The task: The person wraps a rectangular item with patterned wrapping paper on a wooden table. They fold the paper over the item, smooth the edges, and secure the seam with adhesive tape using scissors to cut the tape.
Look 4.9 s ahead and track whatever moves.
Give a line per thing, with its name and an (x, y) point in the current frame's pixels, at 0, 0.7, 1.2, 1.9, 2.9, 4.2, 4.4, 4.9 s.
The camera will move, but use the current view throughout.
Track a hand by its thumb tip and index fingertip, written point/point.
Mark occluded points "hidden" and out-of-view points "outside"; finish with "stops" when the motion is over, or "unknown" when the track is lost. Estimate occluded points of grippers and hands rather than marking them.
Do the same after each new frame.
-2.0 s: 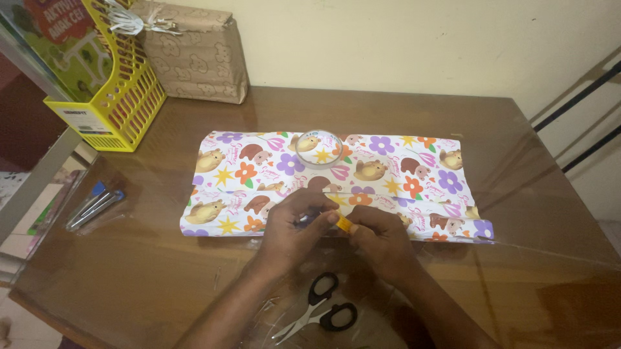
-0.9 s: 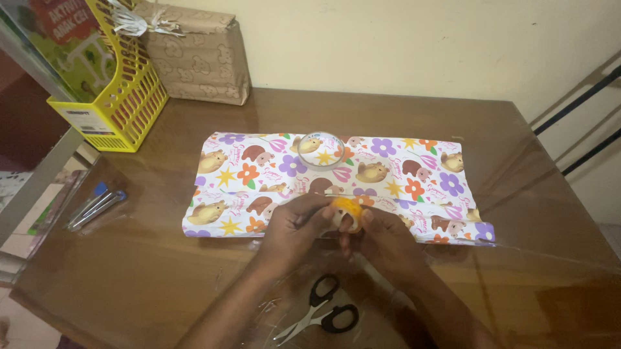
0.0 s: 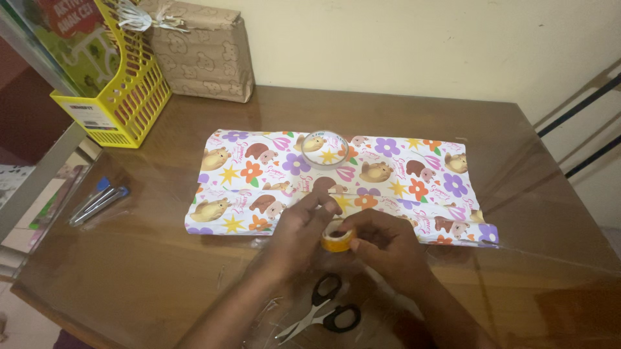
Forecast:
small yellow tape roll: (338, 237) (346, 220) (333, 229) (338, 233) (337, 230) (340, 231) (342, 232) (337, 226)
left hand: (332, 206)/(338, 214) (336, 212)/(348, 210) (346, 225)/(342, 207) (334, 213)/(333, 220) (333, 207)/(335, 218) (333, 210)/(332, 220) (337, 212)/(333, 222) (329, 210)/(321, 209)
right hand: (355, 241)/(346, 230) (365, 225)/(351, 221) (350, 232)/(335, 235) (342, 231)/(331, 238) (341, 231)/(333, 243) (354, 226)/(338, 239) (347, 231)/(335, 235) (351, 225)/(345, 217)

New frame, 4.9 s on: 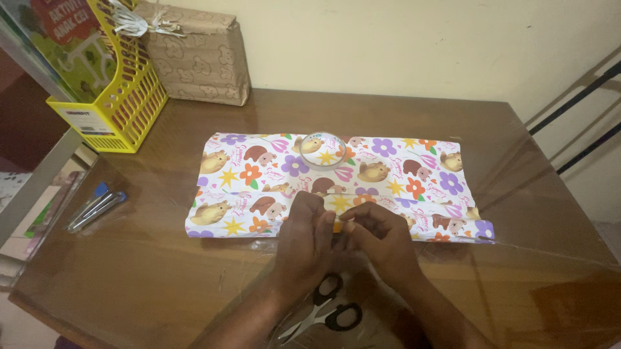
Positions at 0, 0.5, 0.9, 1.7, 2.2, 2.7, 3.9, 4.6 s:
small yellow tape roll: (337, 226) (337, 223) (338, 227) (340, 226) (336, 225) (339, 225) (338, 222) (321, 245)
left hand: (328, 211)/(320, 209) (332, 213)/(320, 208) (335, 216)/(320, 211) (336, 218)/(329, 218) (327, 207)/(323, 211) (332, 213)/(323, 205) (342, 221)/(329, 213) (321, 269)/(326, 215)
right hand: (350, 225)/(344, 217) (346, 224)/(343, 222) (344, 226)/(341, 223) (349, 228)/(348, 233) (356, 225)/(351, 233) (350, 226)/(348, 223) (345, 221)/(342, 225) (340, 247)/(339, 246)

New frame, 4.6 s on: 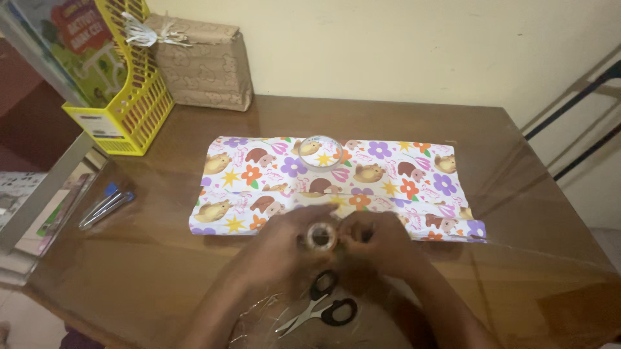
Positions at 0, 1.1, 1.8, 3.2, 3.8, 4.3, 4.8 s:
small yellow tape roll: (321, 237) (249, 301) hidden (228, 307) stops
large clear tape roll: (320, 152) (320, 152) (320, 152) (320, 152) (320, 152) (325, 144) (221, 162)
black-handled scissors: (312, 309) (288, 314) (290, 310) (310, 305) stops
patterned wrapping paper: (334, 188) (334, 188) (334, 188) (336, 184) (334, 181) (339, 180) (343, 180)
left hand: (322, 261)/(328, 211) (245, 312)/(257, 293) (246, 312)/(263, 297) (255, 221)/(265, 196) (285, 222)/(295, 179) (306, 173)/(319, 144) (218, 190)/(226, 175)
right hand: (341, 242)/(340, 241) (287, 297)/(288, 289) (292, 294)/(290, 287) (347, 213)/(346, 206) (340, 222)/(354, 184) (345, 219)/(359, 185) (345, 220)/(359, 187)

